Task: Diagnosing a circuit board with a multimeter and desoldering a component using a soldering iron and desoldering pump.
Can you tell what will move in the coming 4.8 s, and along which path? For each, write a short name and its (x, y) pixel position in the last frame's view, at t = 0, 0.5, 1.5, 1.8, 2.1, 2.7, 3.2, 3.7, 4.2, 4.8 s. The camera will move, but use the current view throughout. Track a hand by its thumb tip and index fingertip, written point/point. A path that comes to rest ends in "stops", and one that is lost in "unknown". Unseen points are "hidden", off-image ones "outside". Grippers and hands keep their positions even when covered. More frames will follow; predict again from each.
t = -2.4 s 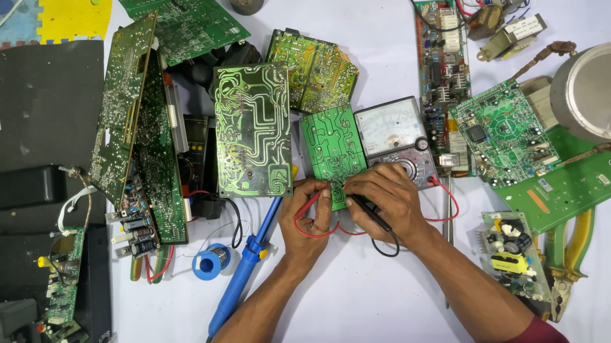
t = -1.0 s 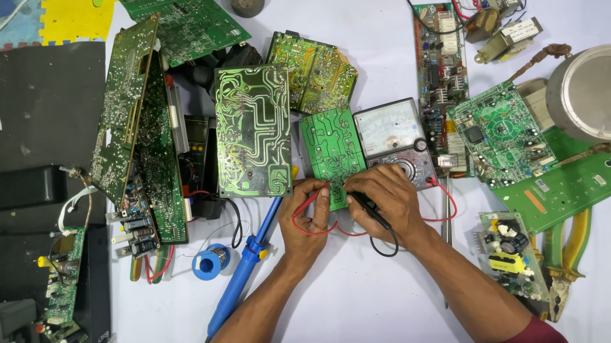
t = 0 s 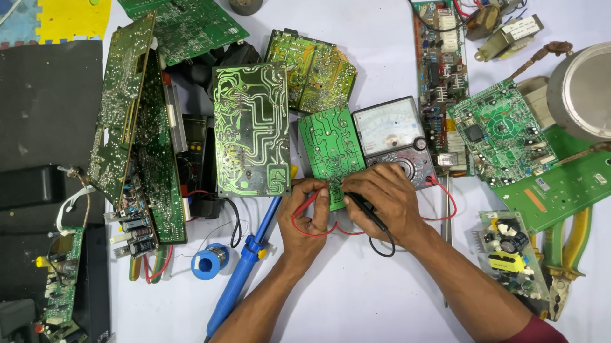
red multimeter probe: (307, 202) (307, 201) (307, 202) (307, 202) (311, 203) (317, 207) (316, 206) (317, 206) (316, 205) (317, 210)

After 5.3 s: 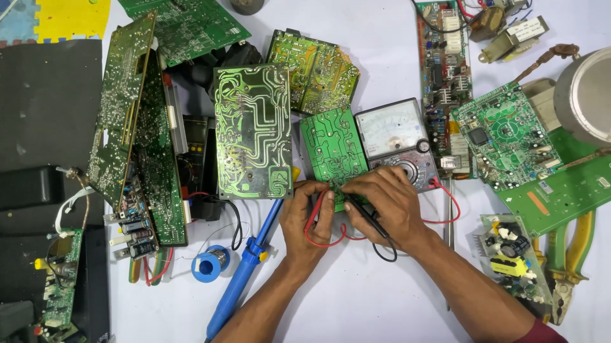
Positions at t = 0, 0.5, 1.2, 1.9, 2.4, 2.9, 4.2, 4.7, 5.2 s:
right hand: (345, 200)/(346, 190) (343, 202)/(345, 200) (348, 200)/(351, 201) (353, 195)/(355, 193) (345, 199)/(348, 197) stops

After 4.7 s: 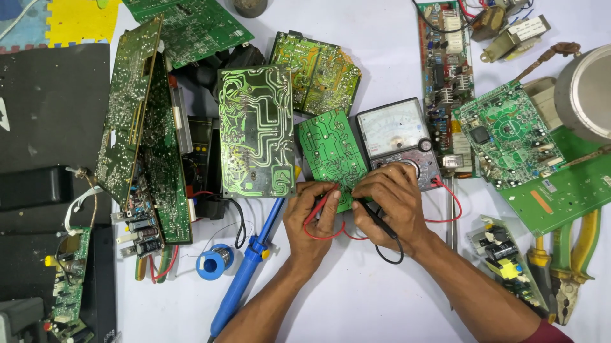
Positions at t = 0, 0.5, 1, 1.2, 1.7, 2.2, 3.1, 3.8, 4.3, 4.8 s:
black multimeter probe: (376, 218) (375, 214) (378, 217) (378, 218) (378, 215) (379, 215) (379, 217) (371, 210) (384, 204) (386, 209)
right hand: (350, 200)/(352, 200) (351, 195)/(353, 197) (353, 196)/(356, 198) (353, 196)/(355, 197) (354, 195)/(357, 197) (356, 195)/(358, 195) (354, 199)/(357, 198) (351, 191)/(354, 187) (364, 184)/(367, 178) (364, 191)/(367, 191)

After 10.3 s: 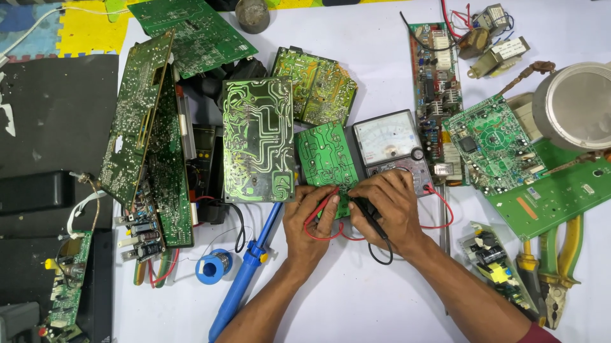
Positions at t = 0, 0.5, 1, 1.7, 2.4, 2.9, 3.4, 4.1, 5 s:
red multimeter probe: (319, 208) (316, 207) (317, 207) (316, 209) (317, 210) (313, 210) (312, 208) (312, 208) (305, 204)
left hand: (336, 196)/(334, 188) (331, 194)/(330, 187) (333, 195)/(331, 187) (332, 196)/(330, 187) (333, 196)/(332, 189) (330, 195)/(330, 189) (330, 193)/(329, 188) (330, 192)/(329, 185) (322, 192)/(320, 187)

